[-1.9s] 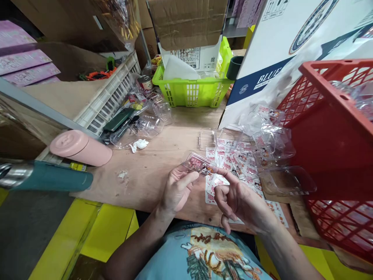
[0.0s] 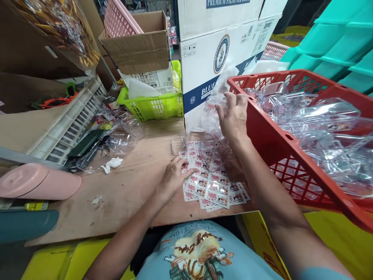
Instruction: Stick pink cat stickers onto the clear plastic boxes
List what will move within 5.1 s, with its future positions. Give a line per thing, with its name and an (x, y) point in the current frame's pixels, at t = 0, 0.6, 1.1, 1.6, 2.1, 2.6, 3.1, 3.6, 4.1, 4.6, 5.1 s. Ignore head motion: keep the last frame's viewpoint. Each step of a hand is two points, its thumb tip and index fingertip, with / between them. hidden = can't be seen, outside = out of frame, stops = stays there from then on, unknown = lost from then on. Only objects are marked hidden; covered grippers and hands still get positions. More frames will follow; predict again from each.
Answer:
clear plastic box: (217, 105) (209, 145) (209, 145) (209, 145) (209, 145) (209, 145) (209, 145) (209, 145) hidden hidden hidden
clear plastic box: hidden hidden hidden hidden hidden hidden hidden hidden hidden (124, 130) (145, 139)
sheet of pink cat stickers: (197, 179) (197, 179) (198, 181) (182, 178) (176, 177) (175, 184) (173, 189) (179, 194) stops
pink cat sticker: hidden hidden hidden hidden (163, 154) (159, 161) (173, 149) (157, 160) (165, 146) (153, 126) (175, 114)
left hand: (196, 170)/(190, 168) (190, 183)/(188, 184) (186, 180)/(185, 178) (167, 174)/(166, 171) (161, 174)/(161, 172) (158, 171)/(161, 169) (156, 174)/(155, 166) (158, 162)/(162, 157) (165, 164)/(164, 151) (145, 155)/(144, 149) (139, 158)/(132, 139)
right hand: (216, 104)/(222, 94) (201, 179)/(189, 171) (190, 177)/(185, 173) (180, 156)/(183, 159) (170, 155)/(169, 155) (160, 168)/(158, 170) (174, 148)/(173, 153) (167, 164)/(163, 162) (181, 159)/(178, 157) (162, 160)/(156, 141) (158, 141)/(171, 117)

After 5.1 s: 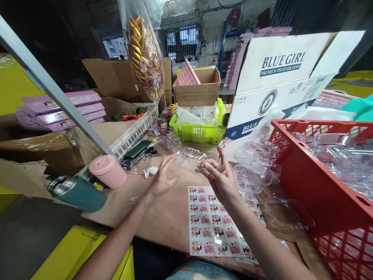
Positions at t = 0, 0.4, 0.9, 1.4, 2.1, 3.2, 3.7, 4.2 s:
clear plastic box: (188, 158) (190, 172) (199, 184) (198, 184) (200, 183) (199, 188) (197, 194) (194, 201)
pink cat sticker: (223, 145) (220, 159) (204, 184) (202, 185) (202, 184) (201, 188) hidden hidden
left hand: (179, 173)/(178, 155) (184, 175)/(187, 172) (202, 190)/(202, 181) (201, 189)/(202, 184) (201, 188)/(202, 182) (199, 185)/(200, 185) unknown
right hand: (206, 164)/(217, 146) (220, 177)/(218, 165) (220, 207)/(211, 196) (218, 205)/(211, 196) (216, 201)/(211, 193) (207, 199)/(204, 195) unknown

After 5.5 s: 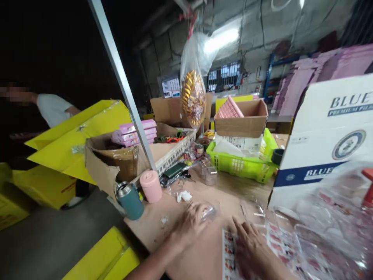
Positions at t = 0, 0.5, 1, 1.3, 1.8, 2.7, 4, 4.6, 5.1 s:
clear plastic box: (204, 212) (207, 210) (209, 208) (209, 208) (209, 208) (209, 208) (240, 237) (240, 253) (240, 250)
sheet of pink cat stickers: (240, 257) (238, 253) (236, 249) (235, 271) outside (240, 277) outside stops
pink cat sticker: hidden hidden hidden hidden (238, 238) (261, 214) (275, 202) (249, 253) (248, 251)

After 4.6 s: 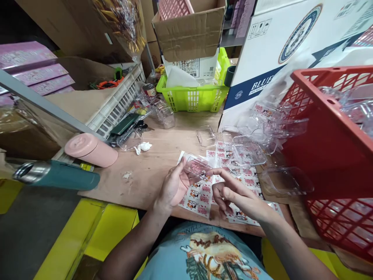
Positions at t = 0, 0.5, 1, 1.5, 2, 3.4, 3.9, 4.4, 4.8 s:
clear plastic box: (196, 169) (196, 167) (197, 170) (193, 167) (255, 146) hidden hidden hidden hidden
sheet of pink cat stickers: (196, 188) (196, 188) (196, 188) (196, 188) (196, 188) (189, 184) (186, 192) (179, 170) (181, 177)
left hand: (186, 158)/(198, 160) (188, 158)/(199, 161) (196, 164)/(199, 164) (196, 164)/(197, 164) (207, 160)/(210, 154) (192, 163)/(186, 161) (183, 169)/(182, 166) (186, 160)/(186, 161) (155, 152)/(156, 154)
right hand: (222, 189)/(209, 176) (216, 182)/(207, 173) (211, 181)/(206, 173) (202, 183)/(210, 159) (247, 152)/(264, 121) (217, 157)/(213, 139) (192, 165)/(194, 163) (189, 157)/(184, 164) (201, 163)/(199, 159)

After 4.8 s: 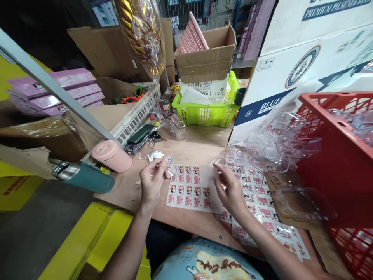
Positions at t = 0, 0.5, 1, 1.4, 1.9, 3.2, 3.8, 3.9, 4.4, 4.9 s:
clear plastic box: (177, 128) (177, 128) (177, 128) (177, 128) (179, 130) (203, 168) (209, 176) stops
sheet of pink cat stickers: (192, 187) (153, 202) (176, 198) (196, 192) stops
pink cat sticker: (170, 164) (206, 178) (206, 166) (209, 167) (214, 139) (213, 159) (212, 178) stops
left hand: (170, 161)/(171, 163) (199, 192)/(205, 181) (203, 202)/(197, 178) (206, 166)/(206, 165) (186, 136)/(183, 125) (207, 172)/(210, 165) (218, 185)/(218, 178) (217, 185)/(218, 177) (215, 185)/(217, 175) (209, 173)/(215, 174)
right hand: (212, 175)/(210, 171) (213, 176)/(210, 181) (215, 172)/(210, 171) (222, 167)/(219, 164) (214, 172)/(223, 145) (241, 192)/(222, 165) (237, 196)/(219, 182) (235, 195)/(219, 182) (231, 192)/(218, 181) (226, 188)/(215, 180)

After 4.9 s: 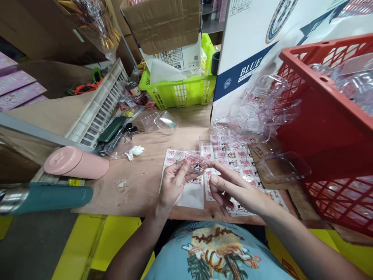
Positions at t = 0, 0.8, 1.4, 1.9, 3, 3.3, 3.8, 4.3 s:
clear plastic box: (191, 163) (258, 86) hidden hidden hidden hidden hidden hidden
sheet of pink cat stickers: (184, 180) (184, 180) (179, 185) (178, 185) (170, 190) (175, 188) (157, 168) (157, 168)
pink cat sticker: hidden hidden hidden hidden hidden (167, 168) (166, 162) (173, 163)
left hand: (191, 162)/(198, 161) (189, 160)/(184, 143) (172, 162)/(171, 157) (163, 191)/(159, 183) (153, 179)/(158, 175) (155, 180)/(159, 176) (146, 149)/(170, 149) (166, 159)/(167, 157)
right hand: (210, 176)/(199, 166) (246, 111)/(250, 84) (174, 165)/(170, 150) (165, 184)/(155, 173) (152, 182)/(156, 181) (165, 160)/(166, 167) (174, 171)/(164, 169) (178, 171)/(176, 158)

